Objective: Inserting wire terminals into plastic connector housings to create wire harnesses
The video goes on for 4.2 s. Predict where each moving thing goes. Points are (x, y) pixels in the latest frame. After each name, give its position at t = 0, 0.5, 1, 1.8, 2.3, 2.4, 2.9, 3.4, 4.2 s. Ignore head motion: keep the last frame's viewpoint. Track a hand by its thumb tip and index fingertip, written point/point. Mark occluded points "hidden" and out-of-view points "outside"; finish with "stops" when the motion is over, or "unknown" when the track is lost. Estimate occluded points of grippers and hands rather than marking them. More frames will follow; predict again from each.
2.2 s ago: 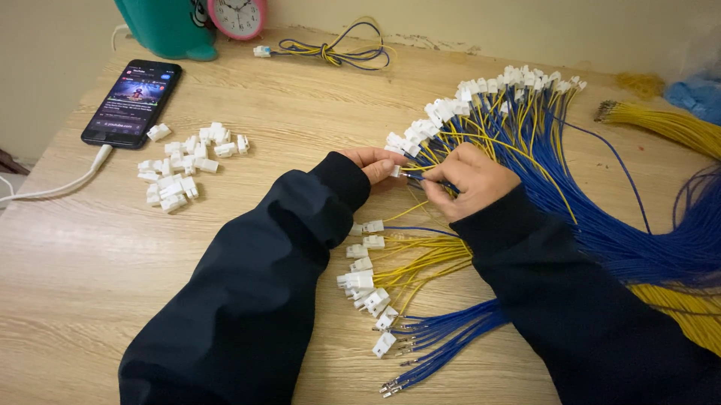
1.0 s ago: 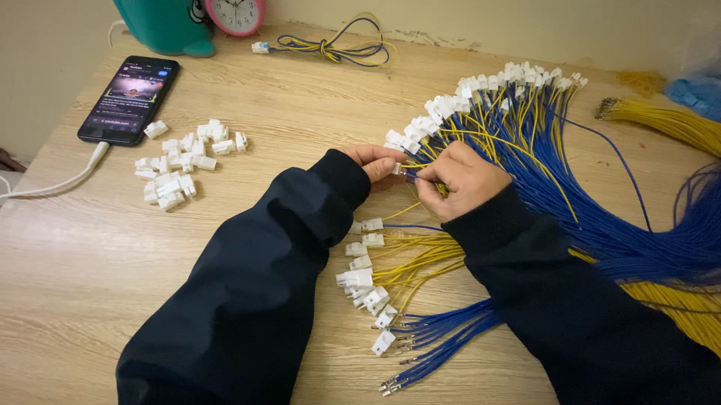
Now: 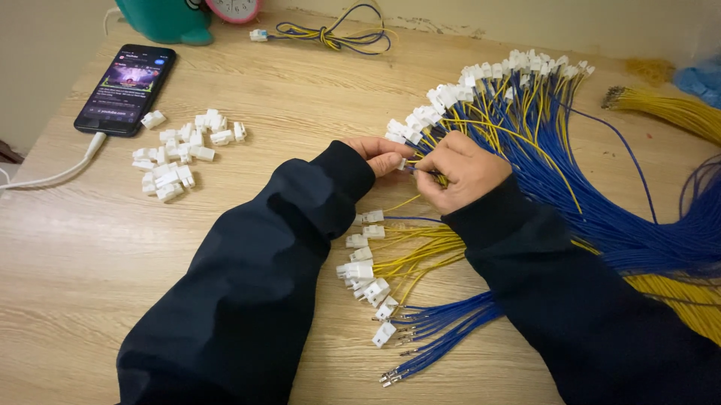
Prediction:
white connector with yellow wire: (403, 164) (399, 156) (395, 149) hidden hidden hidden hidden hidden hidden
white connector with blue and yellow wires: (374, 216) (374, 216) (395, 165) hidden hidden hidden hidden hidden hidden
white connector with yellow wire: (374, 232) (374, 232) (374, 232) (379, 218) (404, 166) stops
blue wire with metal terminal: hidden hidden hidden hidden hidden hidden (423, 309) (437, 267) (429, 169)
left hand: (399, 153)/(405, 144) (397, 149)/(399, 140) (386, 133)/(389, 123) (397, 146)/(407, 149) (401, 158)/(404, 153) (402, 157)/(403, 155) (400, 153)/(407, 151) (402, 155)/(404, 149) (395, 157)/(401, 151)
right hand: (421, 168)/(420, 173) (407, 193)/(403, 182) (425, 170)/(432, 165) (408, 226)/(416, 218) (425, 189)/(435, 182) (426, 189)/(437, 182) (427, 308)/(434, 297) (435, 277)/(436, 270) (435, 174)/(436, 172)

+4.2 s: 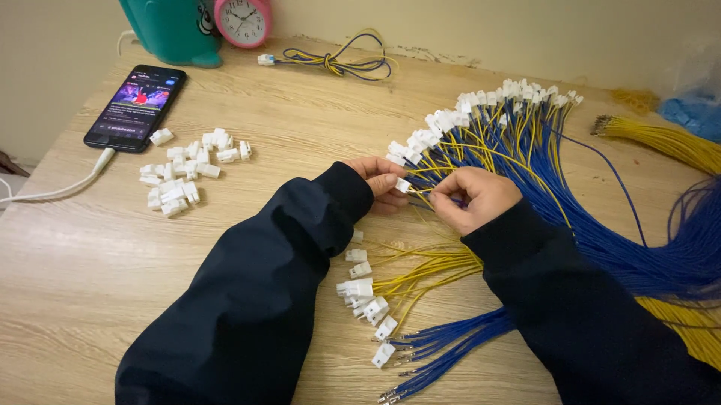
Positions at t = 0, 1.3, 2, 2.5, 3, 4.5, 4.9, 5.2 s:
white connector with yellow wire: (360, 270) (360, 270) (360, 270) (360, 270) (360, 270) (396, 180) stops
left hand: (396, 179)/(401, 173) (395, 177)/(401, 172) (397, 178)/(402, 174) (402, 184)/(404, 178) (401, 179)/(403, 174) (392, 167)/(393, 180) (396, 166)/(407, 171) (396, 164)/(407, 169)
right hand: (434, 197)/(436, 195) (431, 199)/(438, 203) (429, 194)/(434, 205) (419, 193)/(428, 202) (419, 193)/(425, 194) (433, 207)/(441, 201) (437, 348)/(445, 334) (438, 346)/(447, 338)

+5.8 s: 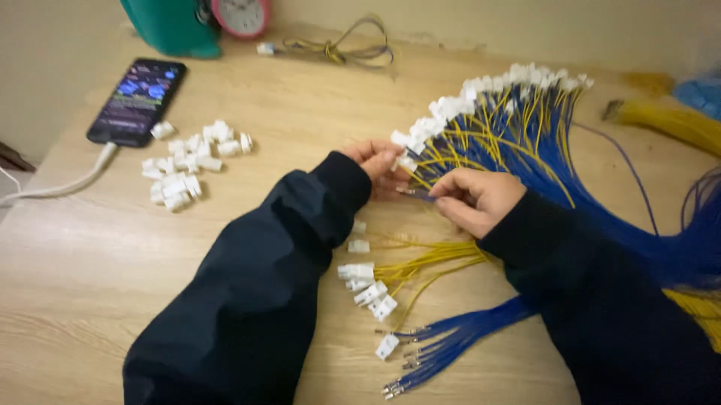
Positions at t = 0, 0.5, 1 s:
blue wire with metal terminal: (427, 196) (421, 175) (416, 174)
right hand: (437, 206)/(432, 200) (422, 177)/(426, 177) (420, 176)/(424, 183)

